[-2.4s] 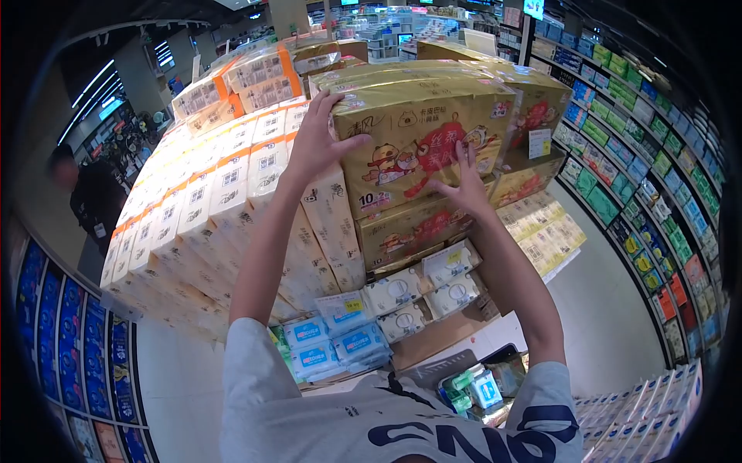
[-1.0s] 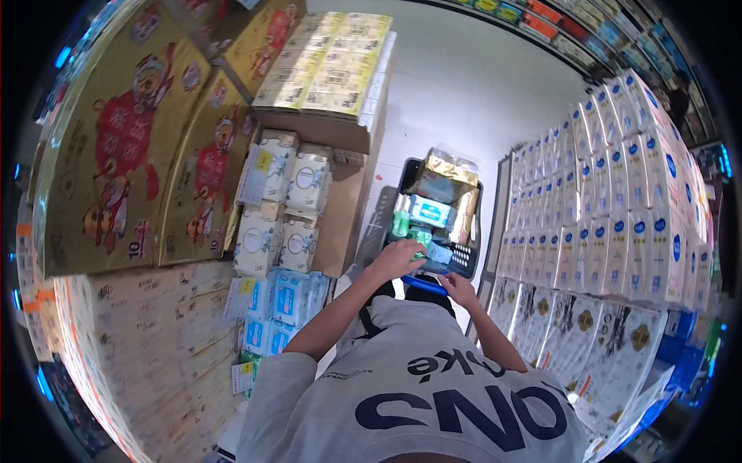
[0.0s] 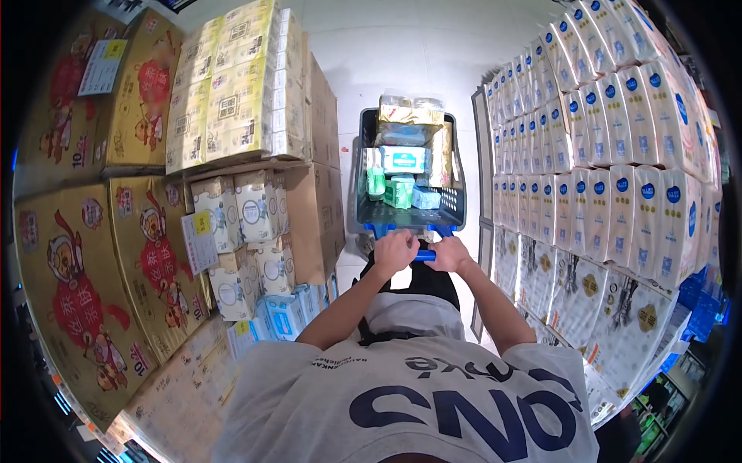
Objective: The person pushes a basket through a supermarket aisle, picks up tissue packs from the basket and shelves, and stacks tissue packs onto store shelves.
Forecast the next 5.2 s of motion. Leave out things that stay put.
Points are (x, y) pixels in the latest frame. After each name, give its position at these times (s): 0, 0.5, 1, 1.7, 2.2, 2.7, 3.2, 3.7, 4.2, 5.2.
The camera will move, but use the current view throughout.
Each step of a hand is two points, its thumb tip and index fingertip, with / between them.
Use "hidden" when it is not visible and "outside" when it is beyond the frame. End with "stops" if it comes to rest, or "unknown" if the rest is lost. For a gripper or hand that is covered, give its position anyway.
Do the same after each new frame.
black shopping basket with blue handle: (410, 177) (420, 118) (410, 58) (355, 9) outside outside outside outside outside (200, 11)
long gold tissue pack with pink end: (409, 120) (409, 63) (394, 12) outside outside outside outside outside outside (174, 16)
gold tissue pack with red cartoon print: (441, 155) (443, 96) (430, 43) outside outside outside outside outside outside (205, 8)
left hand: (415, 239)/(407, 241) (409, 169)/(404, 174) (397, 108)/(394, 114) (368, 41)/(368, 49) (356, 14)/(357, 22) (349, 2)/(352, 8) outside outside outside (222, 17)/(226, 21)
right hand: (429, 262)/(434, 255) (427, 203)/(441, 195) (423, 116)/(436, 121) (392, 33)/(405, 38) (375, 8)/(384, 10) outside outside outside outside (230, 2)/outside

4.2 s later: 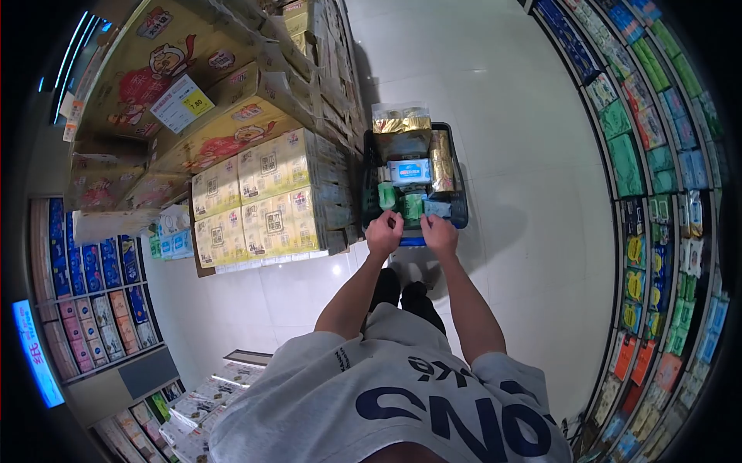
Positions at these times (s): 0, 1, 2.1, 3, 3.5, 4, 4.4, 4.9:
black shopping basket with blue handle: (414, 184) (401, 100) (404, 40) (381, 18) (366, 6) outside outside outside
long gold tissue pack with pink end: (402, 130) (401, 66) (390, 24) (366, 8) outside outside outside outside
gold tissue pack with red cartoon print: (441, 161) (441, 111) (425, 70) (407, 46) (400, 33) (392, 18) (389, 13) (389, 12)
left hand: (399, 214)/(395, 220) (393, 126)/(390, 133) (389, 63)/(390, 73) (376, 25)/(377, 35) (363, 12)/(366, 17) outside/(357, 3) outside outside
right hand: (423, 216)/(430, 226) (424, 126)/(431, 137) (409, 66)/(416, 70) (397, 37)/(401, 41) (386, 20)/(391, 25) (374, 0)/(378, 4) outside outside

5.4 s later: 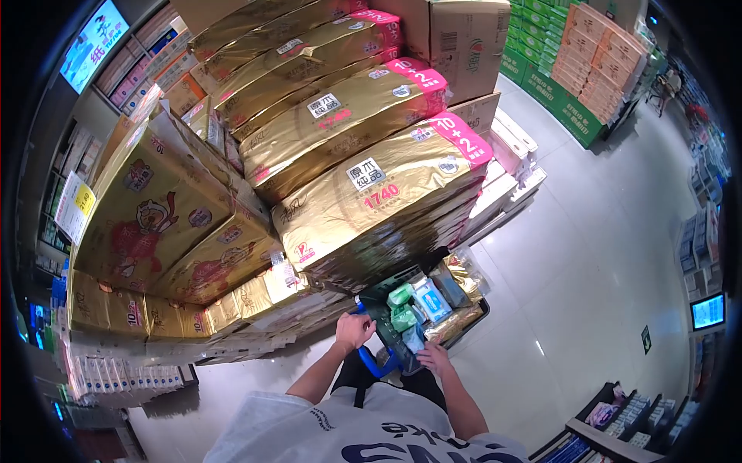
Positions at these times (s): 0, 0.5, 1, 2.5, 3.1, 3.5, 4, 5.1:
black shopping basket with blue handle: (421, 313) (420, 308) (407, 306) (401, 311) (401, 315) (416, 321) stops
long gold tissue pack with pink end: (457, 280) (457, 280) (450, 272) (434, 284) (416, 297) (394, 387) (425, 374) (416, 232)
left hand: (374, 324)/(366, 328) (374, 323)/(367, 326) (371, 320)/(365, 322) (369, 320)/(364, 321) (390, 329)/(384, 318) (434, 371)/(423, 290) (460, 375)/(420, 304) (345, 279)/(403, 235)
right hand: (427, 341)/(423, 347) (478, 290)/(501, 278) (467, 282)/(487, 264) (458, 274)/(470, 285) (511, 252)/(537, 279) (600, 328)/(639, 395) (334, 273)/(500, 368) (595, 394)/(620, 351)

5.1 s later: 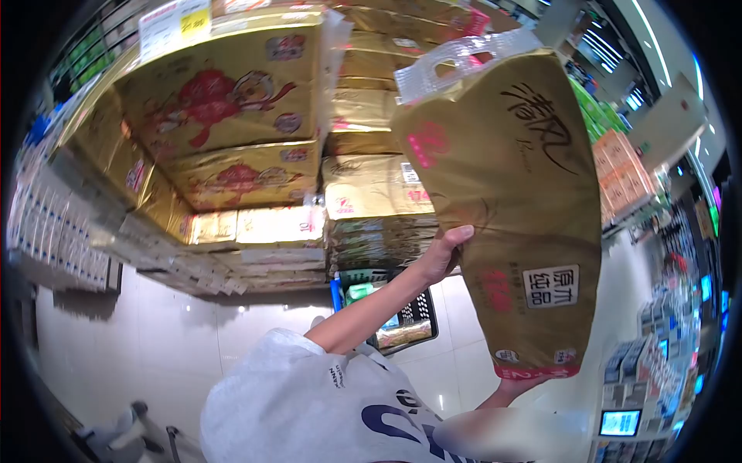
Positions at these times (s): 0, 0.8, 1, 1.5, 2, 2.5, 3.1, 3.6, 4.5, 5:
long gold tissue pack with pink end: (516, 214) (446, 235) (429, 261) (435, 237) (419, 192) (415, 193) (413, 209) (418, 198) (418, 177) (419, 170)
left hand: (467, 222)/(487, 218) (324, 223)/(364, 208) (324, 252)/(359, 245) (363, 253)/(381, 253) (376, 219)/(389, 223) (317, 238)/(332, 239) (297, 217)/(300, 214) (324, 186)/(319, 193) (345, 183)/(326, 162) (345, 208)/(318, 185)
right hand: (557, 380)/(572, 361) (586, 326)/(583, 308) (567, 324)/(568, 307) (568, 235)/(559, 230) (540, 195)/(524, 198) (481, 199)/(471, 210) (465, 231)/(457, 236) (464, 218)/(458, 223) (454, 195)/(461, 210) (449, 243)/(442, 250)

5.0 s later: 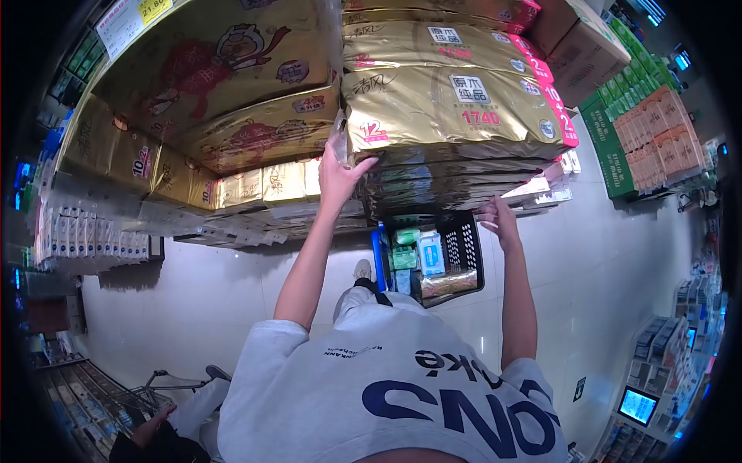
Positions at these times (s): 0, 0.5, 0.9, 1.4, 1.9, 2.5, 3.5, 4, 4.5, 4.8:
black shopping basket with blue handle: (431, 259) (435, 262) (441, 267) (444, 274) (513, 298) (513, 298) (432, 257) (429, 265) (404, 268) (397, 268)
gold tissue pack with red cartoon print: (449, 284) (449, 284) (463, 289) (459, 292) (466, 278) (466, 278) (450, 282) (450, 288) (428, 290) (422, 292)
left hand: (373, 160)/(340, 135) (388, 268)/(383, 250) (394, 282)/(393, 272) (405, 285)/(405, 277) (491, 333)/(499, 316) (129, 288)/(182, 282) (386, 293)/(395, 283) (366, 297)/(373, 283) (350, 295)/(355, 285) (365, 284)/(371, 276)
right hand: (497, 196)/(489, 202) (434, 318)/(436, 323) (436, 329)/(433, 334) (417, 364)/(412, 368) (382, 349)/(382, 353) (360, 334)/(357, 340) (379, 339)/(373, 345) (379, 335)/(377, 340) (383, 314)/(378, 318) (368, 307)/(364, 310)

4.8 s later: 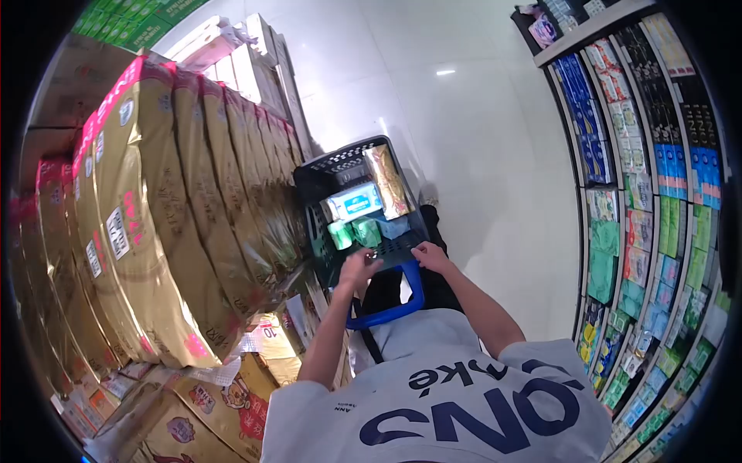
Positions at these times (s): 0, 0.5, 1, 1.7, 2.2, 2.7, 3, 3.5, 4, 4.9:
gold tissue pack with red cartoon print: (386, 182) (386, 182) (388, 177) (401, 185) (381, 233) (389, 289) (411, 281) (447, 279) (450, 337) (319, 394)
left hand: (382, 267)/(372, 257) (383, 190)/(365, 184) (379, 176)/(377, 175) (391, 172)/(387, 186) (450, 347)/(434, 311) outside outside/(269, 452) (326, 379)/(316, 380) (344, 420)/(360, 412) outside/(336, 461)
right hand: (412, 251)/(417, 252) (475, 267)/(476, 269) (461, 280)/(461, 282) (460, 270)/(458, 273) (402, 223)/(375, 239) (395, 211)/(350, 221) (435, 230)/(388, 234) (442, 226)/(405, 231) unknown

